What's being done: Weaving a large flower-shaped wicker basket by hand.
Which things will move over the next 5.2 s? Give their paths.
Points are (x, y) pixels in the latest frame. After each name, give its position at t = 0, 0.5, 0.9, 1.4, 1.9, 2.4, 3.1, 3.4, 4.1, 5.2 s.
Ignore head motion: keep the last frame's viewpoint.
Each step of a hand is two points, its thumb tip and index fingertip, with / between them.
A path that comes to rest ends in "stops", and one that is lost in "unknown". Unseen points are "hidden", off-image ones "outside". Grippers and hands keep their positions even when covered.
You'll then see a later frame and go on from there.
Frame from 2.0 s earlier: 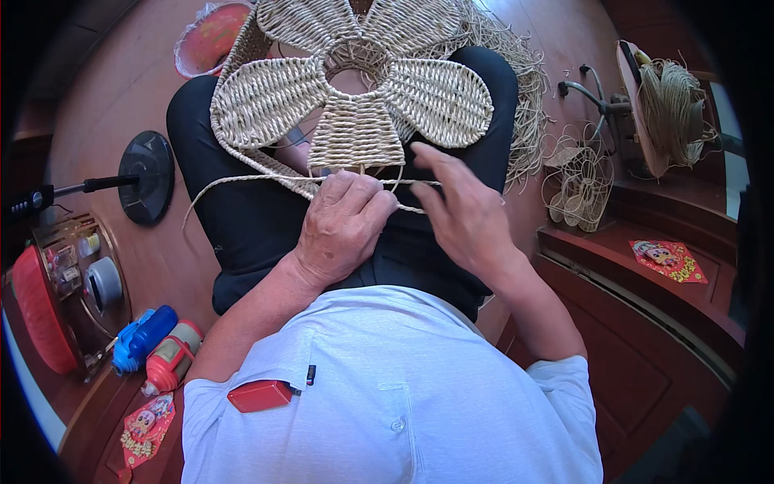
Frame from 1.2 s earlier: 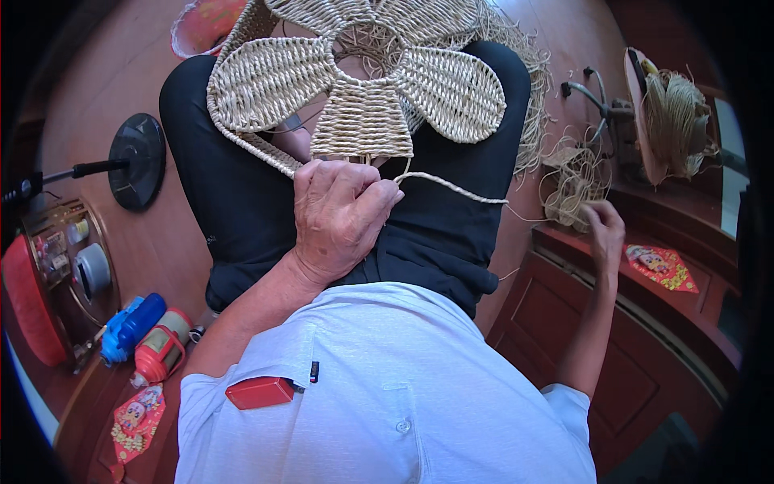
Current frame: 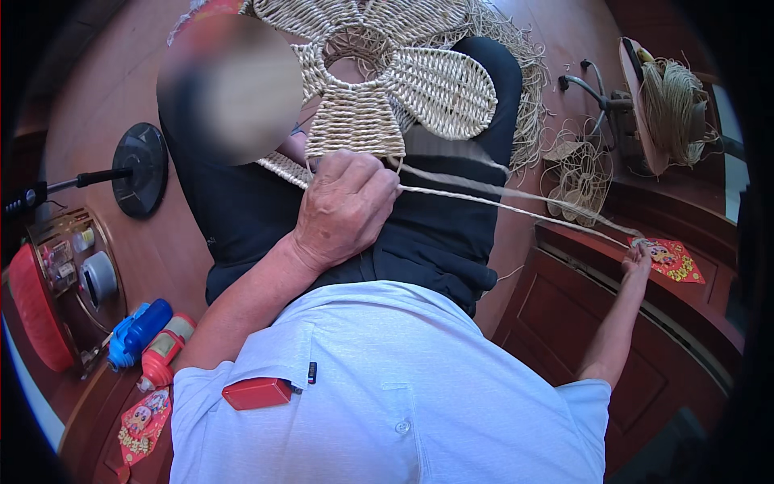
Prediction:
long twisted straw cord: (532, 214) (478, 159) (507, 173) (469, 173) (455, 169) (450, 183) (445, 170) (444, 177) (450, 181) (428, 171)
left hand: (396, 188)/(393, 186) (382, 179)/(374, 179) (382, 179)/(373, 179) (371, 173)/(366, 171) (343, 175)/(348, 162) (349, 190)/(352, 167) (356, 193)/(358, 187) (337, 187)/(333, 175) (277, 130)/(264, 131) (252, 192)/(243, 187)
right hand: (633, 235)/(634, 235) (415, 206)/(415, 172) (603, 218)/(604, 218) (406, 197)/(406, 180) (375, 183)/(362, 184) (369, 181)/(353, 168) (378, 196)/(388, 190) (374, 206)/(376, 188) (341, 216)/(336, 194) (315, 213)/(319, 199)

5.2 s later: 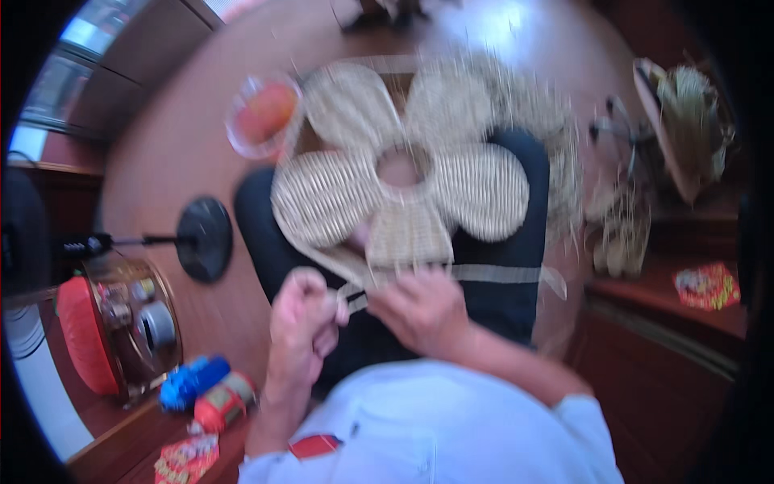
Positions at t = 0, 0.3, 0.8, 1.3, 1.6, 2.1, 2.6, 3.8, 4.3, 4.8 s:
long twisted straw cord: (472, 272) (284, 291) (303, 309) (302, 258) (268, 324) (331, 314) (326, 296) (315, 304) (248, 308) (327, 285)
left hand: (325, 293)/(317, 286) (178, 269)/(181, 277) (233, 276)/(230, 264) (177, 266)/(179, 267) (90, 315)/(88, 322) (381, 306)/(384, 291) (387, 283)/(358, 239) (240, 284)/(248, 259) (98, 355)/(104, 356) (267, 299)/(271, 292)
right hand: (378, 307)/(381, 297) (384, 300)/(390, 298) (382, 295)/(388, 294) (390, 288)/(396, 291) (399, 281)/(404, 278) (408, 272)/(421, 270) (405, 273)/(414, 269) (373, 301)/(382, 292) (384, 284)/(395, 280) (390, 280)/(399, 276)

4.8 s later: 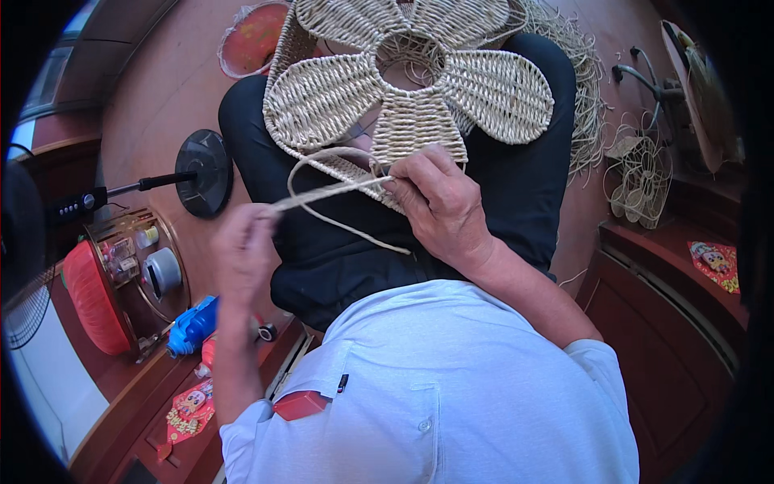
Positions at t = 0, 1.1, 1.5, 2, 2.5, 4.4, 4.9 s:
long twisted straw cord: (321, 194) (310, 195) (300, 189) (306, 188) (311, 194) (521, 176) (498, 162)
left hand: (258, 217)/(263, 210) (390, 217)/(396, 181) (404, 213)/(398, 190) (403, 216)/(399, 191) (403, 216)/(396, 182) (445, 207)/(447, 201) (445, 197)/(443, 190)
right hand: (390, 183)/(401, 178) (405, 168)/(412, 161) (453, 193)/(468, 165) (413, 182)/(416, 149) (426, 178)/(430, 149) (653, 162)/(658, 152) (562, 180)/(554, 170)

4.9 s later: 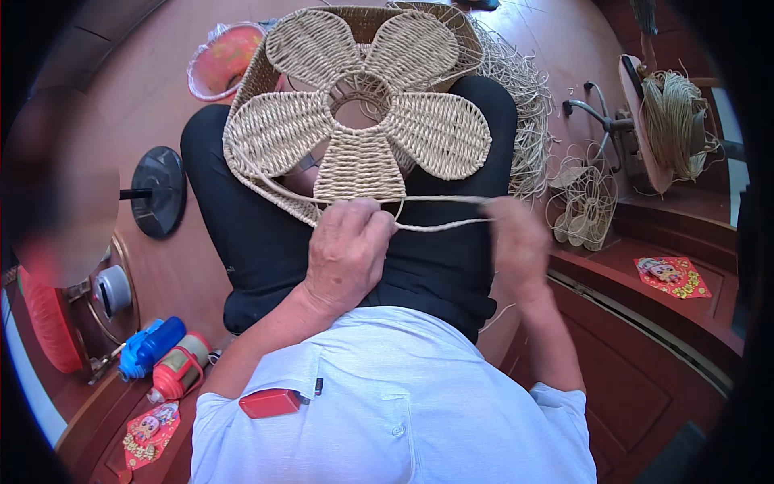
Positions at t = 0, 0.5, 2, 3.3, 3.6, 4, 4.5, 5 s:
long twisted straw cord: (441, 198) (474, 195) (449, 218) (460, 202) (459, 204) (456, 218) (452, 222) (340, 202)
left hand: (389, 231)/(388, 224) (388, 223)/(386, 217) (376, 216)/(370, 215) (367, 213)/(365, 203) (344, 216)/(340, 205) (363, 218)/(353, 211) (358, 220)/(352, 219) (272, 192)/(279, 182)
right hand: (502, 214)/(495, 205) (498, 237)/(489, 222) (528, 230)/(529, 206) (388, 215)/(388, 196) (387, 216)/(380, 201) (388, 217)/(372, 198) (386, 217)/(378, 203) (370, 236)/(366, 218)

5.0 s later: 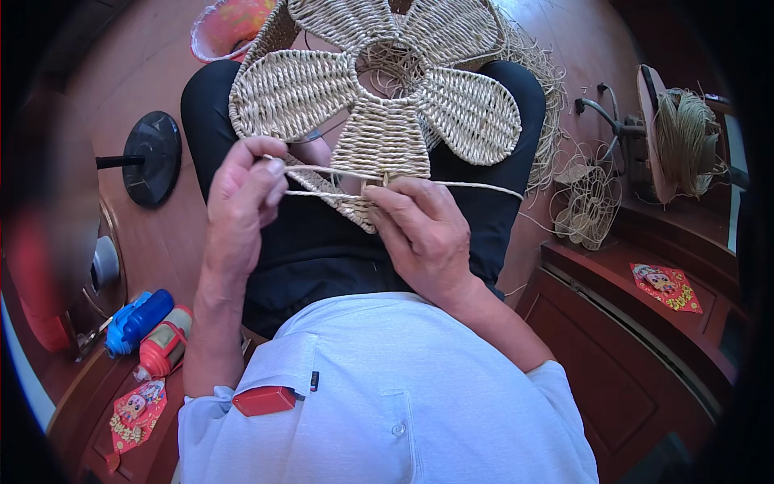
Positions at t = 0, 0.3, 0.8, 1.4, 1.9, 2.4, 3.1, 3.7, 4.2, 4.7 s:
long twisted straw cord: (351, 174) (456, 197) (453, 199) (457, 200) (244, 189) (268, 197) (191, 194) (232, 191) (240, 189) (240, 187)
left hand: (277, 159)/(284, 149) (285, 77)/(290, 70) (341, 177)/(327, 173) (318, 190)/(300, 194) (104, 198)/(112, 176) (107, 212)/(105, 211) (66, 206)/(61, 198) (322, 189)/(320, 176) (342, 186)/(331, 132) (342, 187)/(338, 114)
right hand: (380, 213)/(378, 193) (360, 224)/(350, 192) (351, 225)/(349, 195) (349, 228)/(355, 199) (315, 206)/(332, 206) (359, 196)/(372, 195) (354, 193)/(369, 188) (357, 213)/(358, 197) (356, 224)/(354, 199) (352, 223)/(353, 200)

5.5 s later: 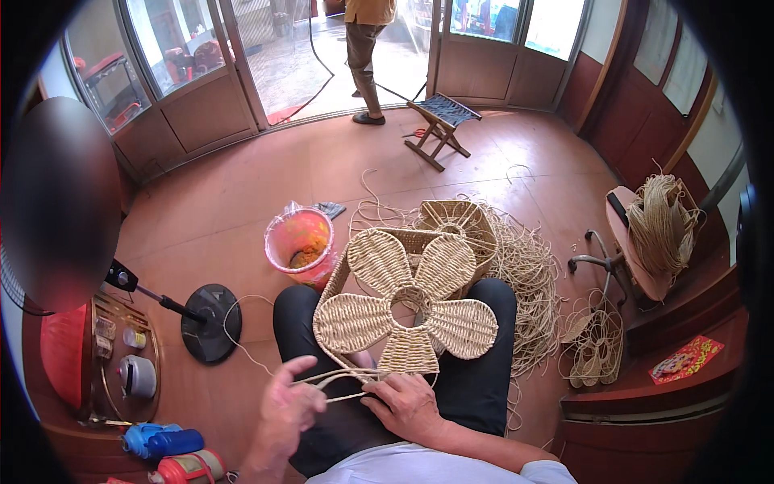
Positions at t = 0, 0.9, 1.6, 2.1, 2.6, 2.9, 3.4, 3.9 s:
long twisted straw cord: (327, 378) (232, 398) (252, 347) (323, 375) (325, 366) (325, 375) (315, 385) (311, 390)
left hand: (311, 385)/(307, 360) (90, 347)/(87, 348) (173, 332)/(171, 310) (379, 388)/(382, 381) (386, 403)/(390, 385) (387, 397)/(387, 385) (389, 404)/(388, 389) (390, 398)/(386, 383)
right hand: (366, 400)/(373, 390) (390, 376)/(391, 385) (405, 365)/(406, 377) (413, 365)/(414, 373) (400, 368)/(407, 363) (430, 384)/(442, 361) (398, 387)/(400, 370) (402, 385)/(400, 365)

